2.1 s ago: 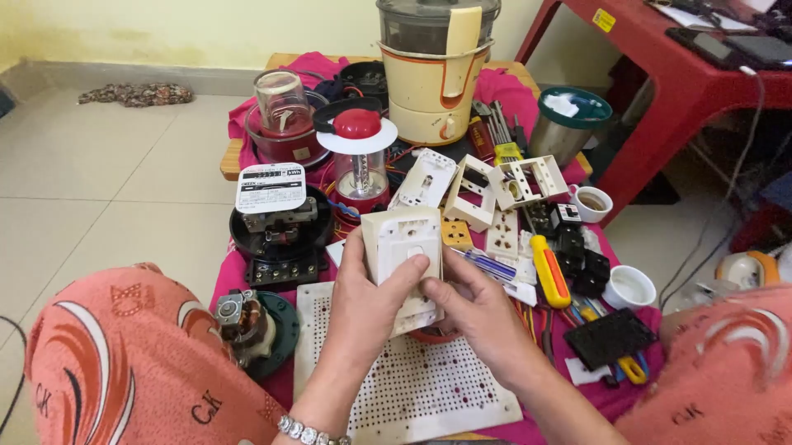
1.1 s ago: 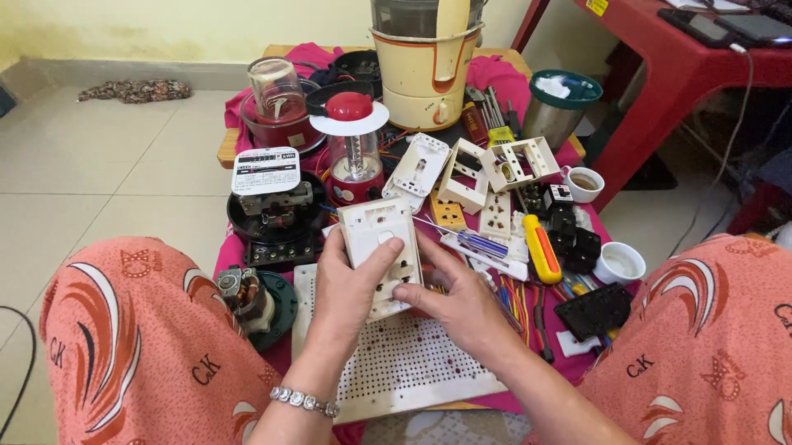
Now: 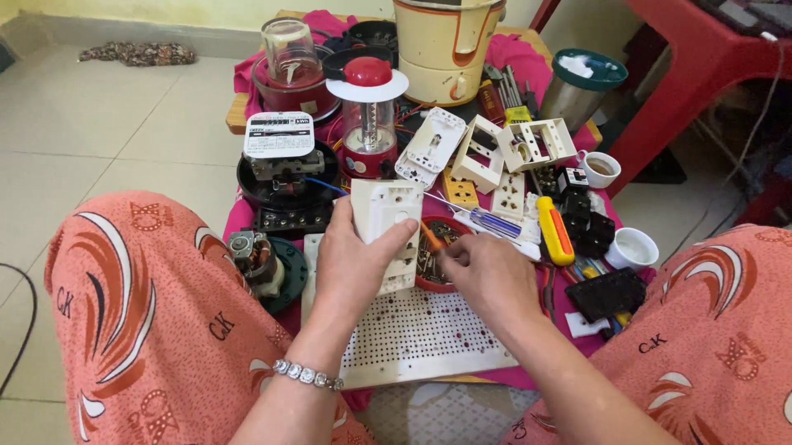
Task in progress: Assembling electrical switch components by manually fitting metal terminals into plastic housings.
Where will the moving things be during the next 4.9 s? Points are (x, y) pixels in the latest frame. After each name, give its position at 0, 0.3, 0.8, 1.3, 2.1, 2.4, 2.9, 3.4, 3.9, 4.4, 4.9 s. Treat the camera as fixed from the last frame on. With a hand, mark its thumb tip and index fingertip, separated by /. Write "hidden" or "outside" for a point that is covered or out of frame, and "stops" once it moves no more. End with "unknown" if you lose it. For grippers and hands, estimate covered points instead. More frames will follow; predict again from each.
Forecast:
small orange screwdriver: (432, 237) (451, 236) (445, 232) (501, 204) (488, 218) (501, 210) (507, 217) (514, 228) stops
blue-handled screwdriver: (485, 219) (485, 219) (485, 219) (485, 219) (485, 219) (485, 219) (485, 219) (479, 230) (524, 244) (461, 219) (461, 219)
white rectangular faceplate frame: (504, 236) (504, 236) (504, 236) (504, 236) (504, 236) (504, 236) (504, 236) (484, 224) (520, 217) (496, 232) (514, 165)
left hand: (420, 227)/(375, 206) (414, 222)/(368, 203) (407, 219)/(364, 203) (403, 212)/(361, 200) (410, 221)/(368, 203) (410, 220)/(367, 201) (412, 222)/(367, 202) (413, 220)/(369, 202) stops
right hand: (444, 260)/(451, 260) (471, 251)/(470, 246) (442, 261)/(457, 256) (505, 236)/(517, 232) (509, 235)/(517, 235) (523, 228)/(523, 221) (506, 220)/(511, 212) (497, 255)/(502, 247) (532, 268)/(545, 262) (515, 274)/(517, 261) (527, 197)/(528, 191)

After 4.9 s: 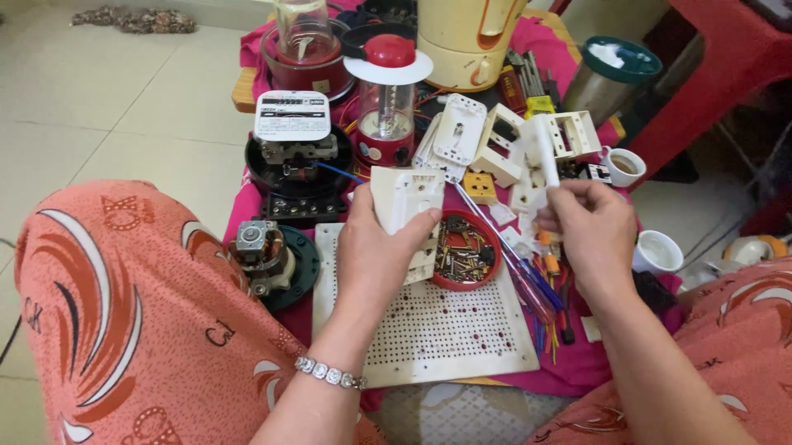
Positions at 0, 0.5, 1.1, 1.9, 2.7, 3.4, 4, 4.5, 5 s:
white rectangular faceplate frame: (540, 161) (503, 119) stops
left hand: (438, 214)/(390, 189) (442, 218)/(393, 190) (440, 229)/(387, 200) (431, 226)/(383, 200) (438, 228)/(386, 199) stops
right hand: (554, 196)/(554, 189) (513, 169)/(514, 143) (497, 273)/(511, 240) (476, 287)/(449, 274) (494, 270)/(468, 264) (511, 285)/(481, 302) (508, 285)/(476, 292) (476, 290)/(475, 290) (479, 283)/(478, 285)

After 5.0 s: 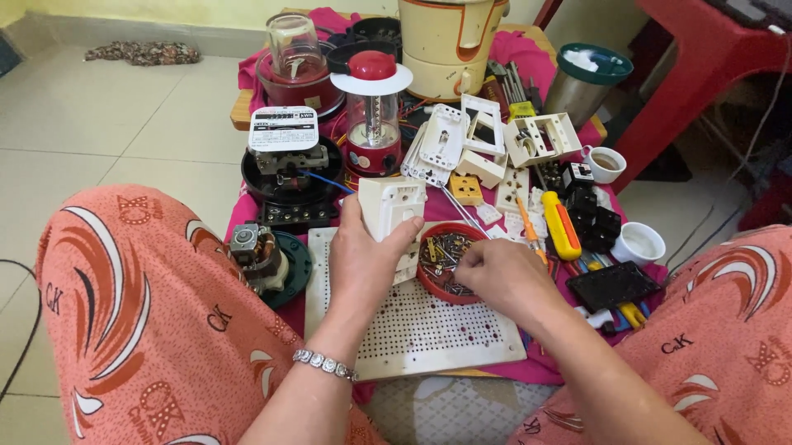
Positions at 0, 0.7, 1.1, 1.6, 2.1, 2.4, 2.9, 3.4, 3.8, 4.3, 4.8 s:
right hand: (464, 274)/(466, 277) (457, 268)/(453, 266) (475, 266)/(470, 264) (477, 264)/(472, 263) (468, 260)/(465, 259) (470, 261)/(466, 260) (469, 262)/(466, 261) (471, 263)/(466, 262) (464, 259)/(458, 258) (461, 265)/(455, 266) (466, 267)/(460, 267)

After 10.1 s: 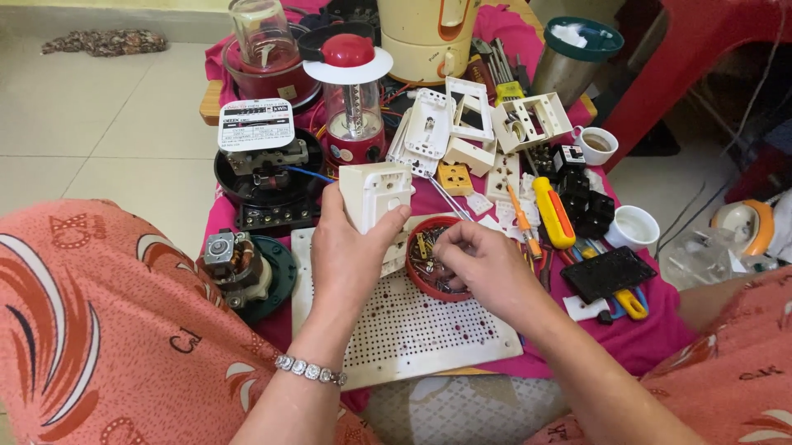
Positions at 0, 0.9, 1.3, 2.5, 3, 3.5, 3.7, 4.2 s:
white switch box with blue wires: (376, 214) (400, 226) (403, 225) (396, 224) (399, 225) (405, 223) stops
left hand: (409, 210)/(359, 187) (430, 241)/(381, 202) (426, 243)/(383, 204) (426, 238)/(378, 201) (426, 241)/(380, 199) (431, 245)/(384, 201) stops
right hand: (442, 256)/(438, 258) (440, 235)/(433, 216) (440, 238)/(433, 226) (432, 220)/(428, 206) (436, 215)/(434, 214) (445, 208)/(438, 224) (436, 217)/(434, 218) (435, 223)/(438, 229)

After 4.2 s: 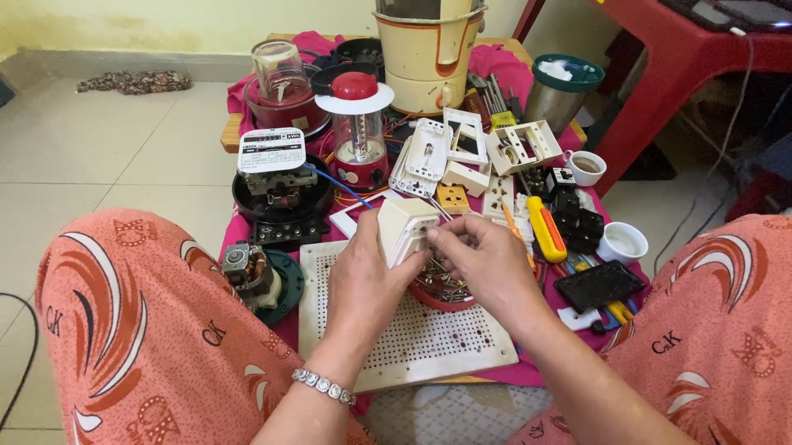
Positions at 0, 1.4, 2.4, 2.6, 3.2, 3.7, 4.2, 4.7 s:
white switch box with blue wires: (407, 236) (426, 230) (423, 228) (419, 225) (417, 229) (421, 230) stops
left hand: (426, 257)/(388, 221) (434, 258)/(402, 208) (434, 256)/(399, 211) (431, 255)/(397, 212) (429, 253)/(397, 212) (430, 257)/(400, 213) (434, 261)/(407, 215) (433, 262)/(406, 216)
right hand: (433, 236)/(437, 242) (461, 228)/(451, 257) (456, 227)/(450, 257) (453, 222)/(450, 255) (444, 227)/(442, 250) (455, 224)/(443, 258) stops

